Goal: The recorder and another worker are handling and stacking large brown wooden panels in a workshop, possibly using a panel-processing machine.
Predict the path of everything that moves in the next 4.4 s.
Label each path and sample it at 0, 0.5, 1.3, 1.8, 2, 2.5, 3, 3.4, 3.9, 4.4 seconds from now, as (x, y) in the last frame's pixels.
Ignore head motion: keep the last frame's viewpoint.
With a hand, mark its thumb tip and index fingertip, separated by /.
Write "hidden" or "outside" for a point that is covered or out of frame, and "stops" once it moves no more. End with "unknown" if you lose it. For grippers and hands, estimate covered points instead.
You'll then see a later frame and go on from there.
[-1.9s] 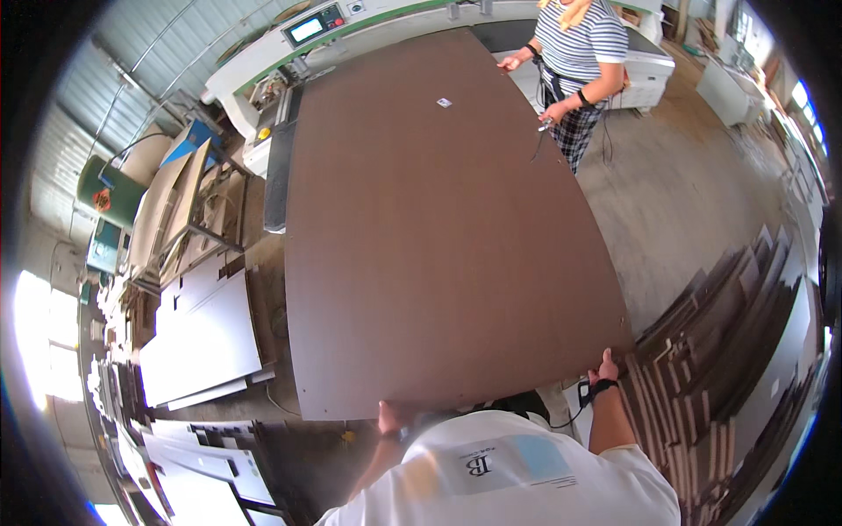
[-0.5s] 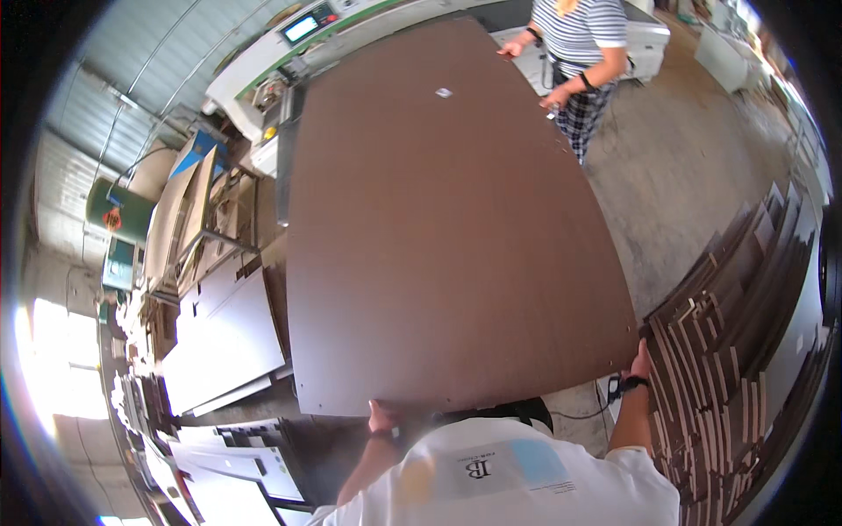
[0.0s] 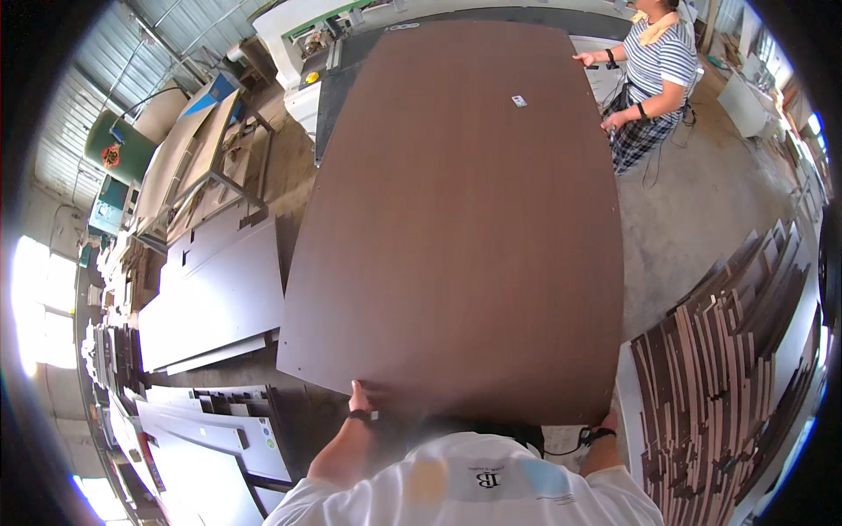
large brown wooden panel: (463, 200) (452, 203) (454, 202) (468, 188) (467, 178) (496, 145) (526, 114) (500, 97) (509, 69) (519, 69)
left hand: (355, 375)/(366, 383) (350, 374)/(362, 377) (313, 338)/(322, 349) (329, 288)/(336, 296) (332, 263)/(336, 265) (427, 313)/(435, 324) (425, 239)/(427, 254) (402, 202)/(401, 218) (404, 188)/(409, 196) (417, 178)/(424, 181)
right hand: (612, 401)/(602, 396) (570, 420)/(560, 424) (492, 451)/(481, 461) (493, 417)/(490, 429) (487, 397)/(481, 413) (475, 337)/(458, 348) (533, 234)/(525, 243) (557, 181)/(550, 188) (542, 141)/(538, 155) (556, 120)/(548, 129)

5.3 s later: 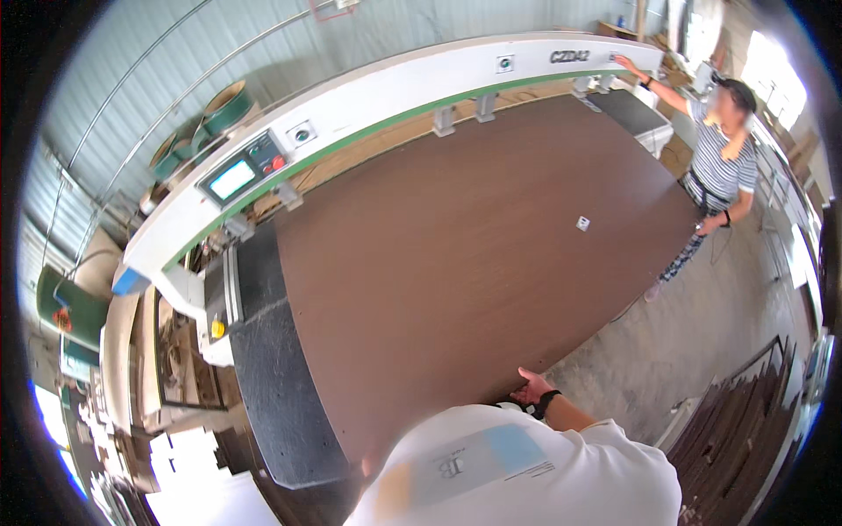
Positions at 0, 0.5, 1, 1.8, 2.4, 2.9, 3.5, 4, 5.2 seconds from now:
large brown wooden panel: (471, 250) (480, 243) (480, 243) (507, 236) (514, 240) (512, 226) stops
left hand: (370, 443)/(383, 447) (369, 426)/(382, 432) (368, 422)/(382, 430) (390, 392)/(403, 402) (397, 398)/(410, 410) (389, 414)/(399, 427) (475, 448)/(473, 462) (538, 500)/(536, 507) (680, 510)/(677, 498)
right hand: (521, 366)/(513, 373) (518, 368)/(510, 373) (516, 368)/(508, 375) (512, 376)/(506, 382) (580, 416)/(574, 415) (554, 516)/(547, 520) outside outside outside

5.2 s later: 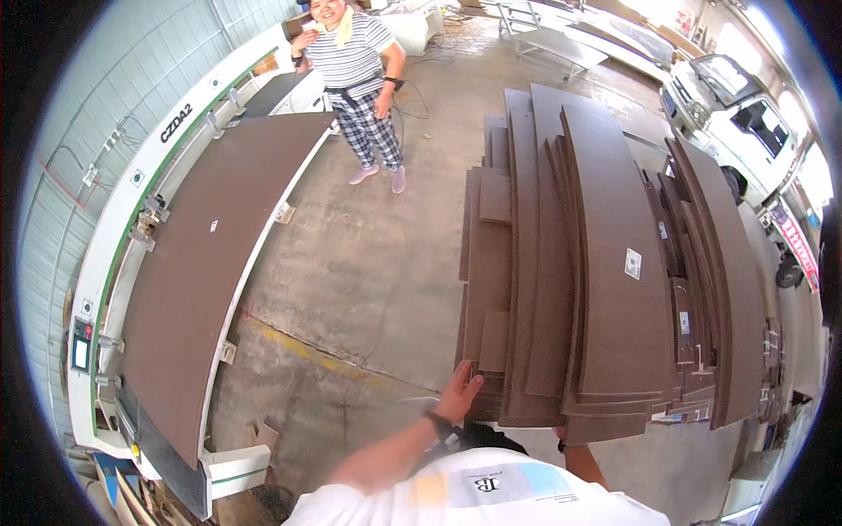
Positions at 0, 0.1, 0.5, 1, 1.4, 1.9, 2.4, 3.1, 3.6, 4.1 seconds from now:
left hand: (477, 377)/(469, 364) (466, 370)/(466, 360) (456, 341)/(452, 323) (389, 388)/(389, 380) (408, 386)/(407, 380) (400, 398)/(398, 394) (411, 386)/(408, 386) (422, 358)/(419, 360) (405, 388)/(405, 389) (394, 388)/(394, 384)
right hand: (552, 404)/(562, 391) (546, 399)/(557, 385) (531, 367)/(542, 353) (542, 320)/(559, 319) (541, 281)/(556, 281) (549, 242)/(570, 235) (555, 209)/(573, 198) (564, 174)/(581, 165) (539, 276)/(543, 268) (523, 326)/(524, 329)

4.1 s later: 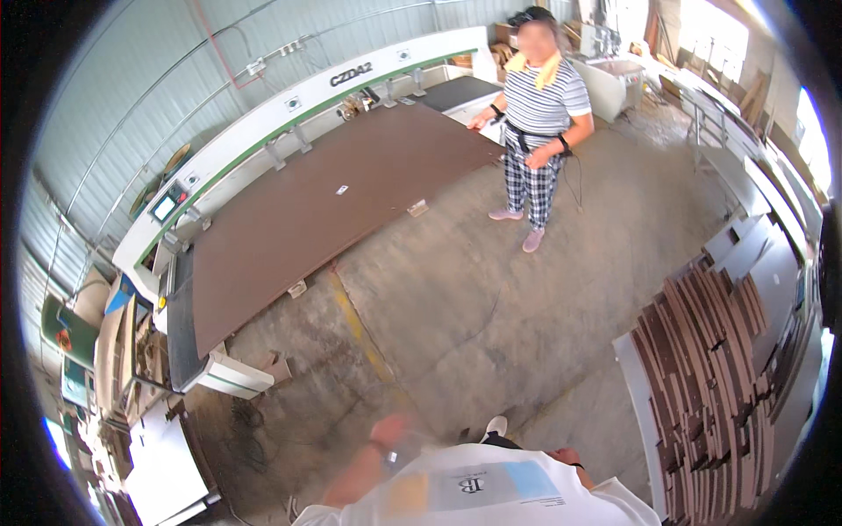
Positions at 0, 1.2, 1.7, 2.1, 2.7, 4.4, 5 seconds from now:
left hand: (405, 423)/(408, 419) (427, 405)/(428, 402) (438, 338)/(437, 342) (455, 311)/(456, 315) (448, 371)/(450, 375) (452, 342)/(454, 344) (453, 332)/(456, 336)
right hand: (551, 448)/(550, 450) (559, 405)/(560, 410) (573, 377)/(576, 381) (567, 346)/(571, 350) (553, 265)/(556, 271) (552, 272)/(555, 277) (547, 270)/(551, 276)

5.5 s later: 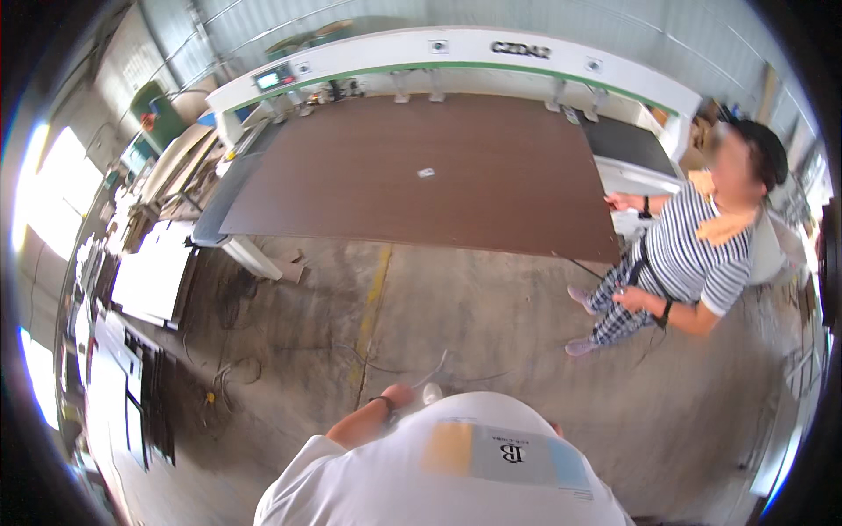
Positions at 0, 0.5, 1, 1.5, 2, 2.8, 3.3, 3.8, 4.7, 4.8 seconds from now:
large brown wooden panel: (395, 162) (395, 162) (395, 162) (395, 162) (411, 170) (410, 180) (411, 216) (376, 258) (288, 325) (284, 335)
left hand: (410, 397)/(409, 397) (436, 388)/(434, 388) (420, 384)/(418, 382) (446, 366)/(448, 365) (484, 371)/(478, 373) (491, 339)/(492, 342) (475, 393)/(481, 398) (395, 443)/(404, 446) (256, 476)/(267, 476) (250, 468)/(258, 474)
right hand: (538, 418)/(537, 423) (566, 418)/(559, 424) (574, 371)/(572, 383) (592, 295)/(595, 295) (596, 258)/(602, 270) (577, 305)/(578, 320) (525, 387)/(528, 406) (443, 450)/(444, 455) (367, 475)/(365, 474) (351, 483)/(350, 481)

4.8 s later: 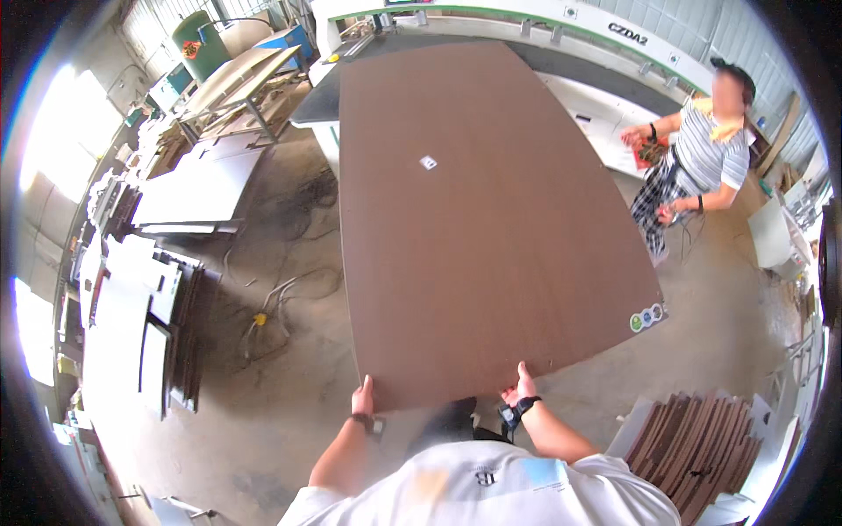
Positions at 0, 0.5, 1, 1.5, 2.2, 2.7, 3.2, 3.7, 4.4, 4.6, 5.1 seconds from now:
large brown wooden panel: (467, 188) (442, 195) (421, 189) (450, 188) (428, 148) (429, 133) (432, 140) (436, 131) stops
left hand: (370, 374)/(376, 383) (331, 375)/(343, 387) (307, 361)/(314, 373) (295, 344)/(303, 358) (271, 274)/(274, 288) (277, 250)/(279, 263) (275, 264)/(279, 279) (282, 252)/(283, 268) (283, 256)/(285, 270) (283, 256)/(286, 270) (284, 251)/(288, 264)
right hand: (522, 360)/(510, 364) (481, 376)/(475, 378) (472, 376)/(463, 380) (528, 381)/(521, 390) (470, 328)/(459, 332) (467, 299)/(460, 308) (469, 315)/(463, 322) (475, 312)/(467, 318) (471, 308)/(462, 313) stops

